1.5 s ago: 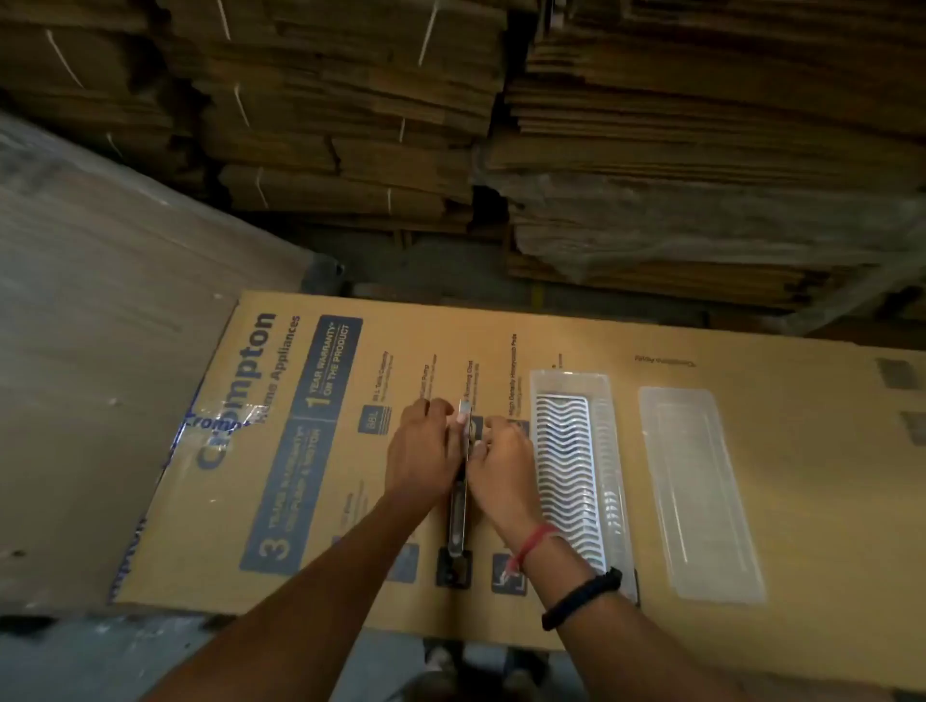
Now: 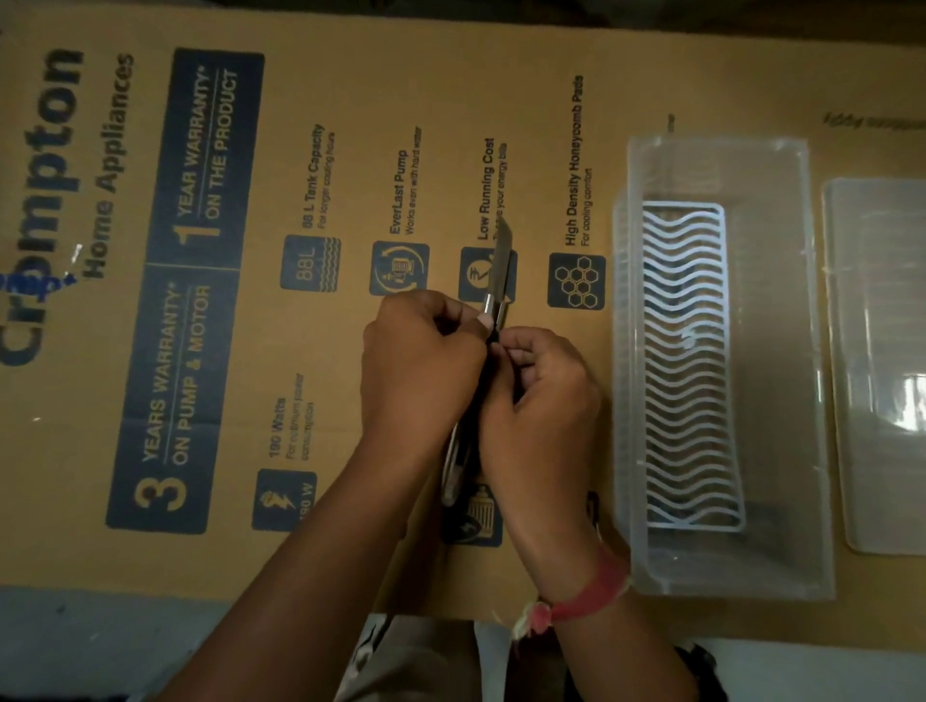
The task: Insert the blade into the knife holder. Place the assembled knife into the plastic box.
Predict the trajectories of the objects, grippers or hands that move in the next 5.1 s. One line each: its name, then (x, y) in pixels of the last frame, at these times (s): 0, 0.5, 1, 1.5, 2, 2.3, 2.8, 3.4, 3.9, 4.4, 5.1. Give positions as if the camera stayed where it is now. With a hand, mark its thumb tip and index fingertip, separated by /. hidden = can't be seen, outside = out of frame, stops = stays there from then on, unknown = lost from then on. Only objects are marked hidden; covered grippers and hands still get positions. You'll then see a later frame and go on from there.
metal utility knife with black slider: (477, 379) (501, 373) (502, 345) (509, 354) (554, 331) (672, 307) (671, 359) (668, 345) (664, 336) (670, 343) (669, 354)
translucent plastic lid: (886, 365) (886, 365) (886, 365) (886, 365) (886, 365) (886, 365) (886, 365) (886, 365) (886, 365) (886, 365) (858, 358)
left hand: (483, 313)/(491, 324) (478, 307)/(492, 312) (480, 259)/(492, 269) (509, 335)/(514, 281) (555, 307)/(553, 244) (677, 298)/(685, 222) (723, 248)/(709, 224) (713, 260)/(732, 235) (702, 251)/(727, 224) (720, 252)/(753, 225) (808, 243)/(838, 208)
right hand: (500, 346)/(490, 336) (511, 342)/(493, 351) (511, 421)/(507, 387) (506, 435)/(507, 409) (540, 424)/(562, 387) (661, 391)/(697, 350) (694, 396)/(690, 427) (689, 371)/(692, 382) (681, 359)/(675, 381) (711, 365)/(711, 371) (825, 381)/outside

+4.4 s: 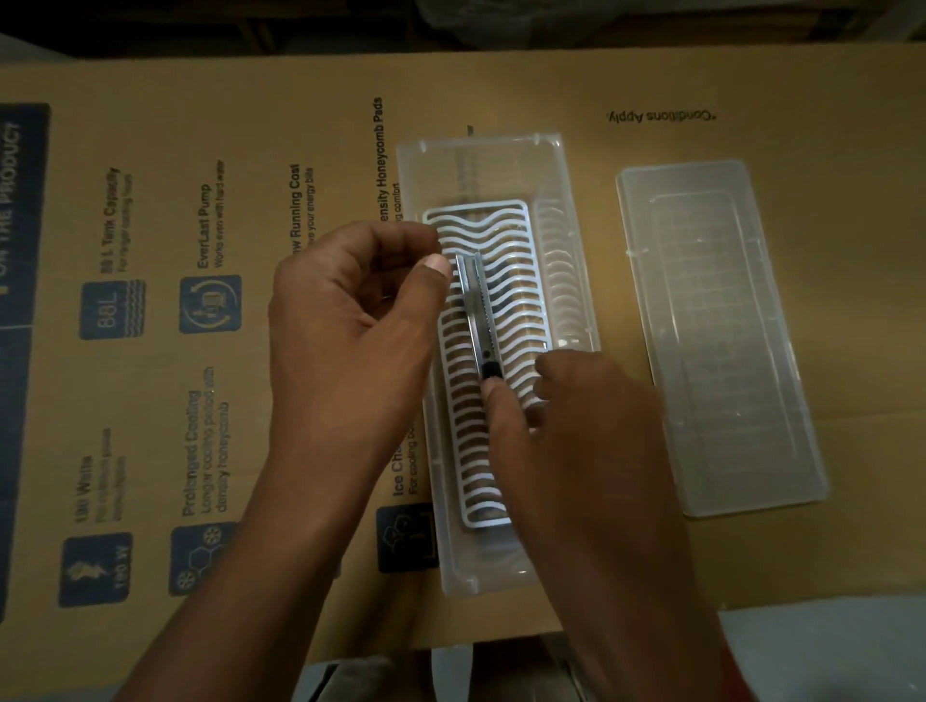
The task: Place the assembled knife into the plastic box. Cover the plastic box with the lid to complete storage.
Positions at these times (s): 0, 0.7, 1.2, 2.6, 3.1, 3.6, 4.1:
translucent plastic lid: (721, 333) (689, 334) (675, 302) (500, 348) (504, 340) (500, 352) (491, 359)
left hand: (438, 252)/(451, 224) (503, 234)/(520, 199) (471, 210)/(475, 189) (412, 304)/(420, 340) (398, 300)/(426, 348) (387, 153)/(400, 202) (389, 161)/(405, 202)
right hand: (481, 362)/(498, 367) (641, 360)/(741, 284) (634, 311)/(764, 206) (542, 393)/(610, 359) (569, 331)/(596, 394) (535, 138)/(555, 151) (531, 148)/(557, 160)

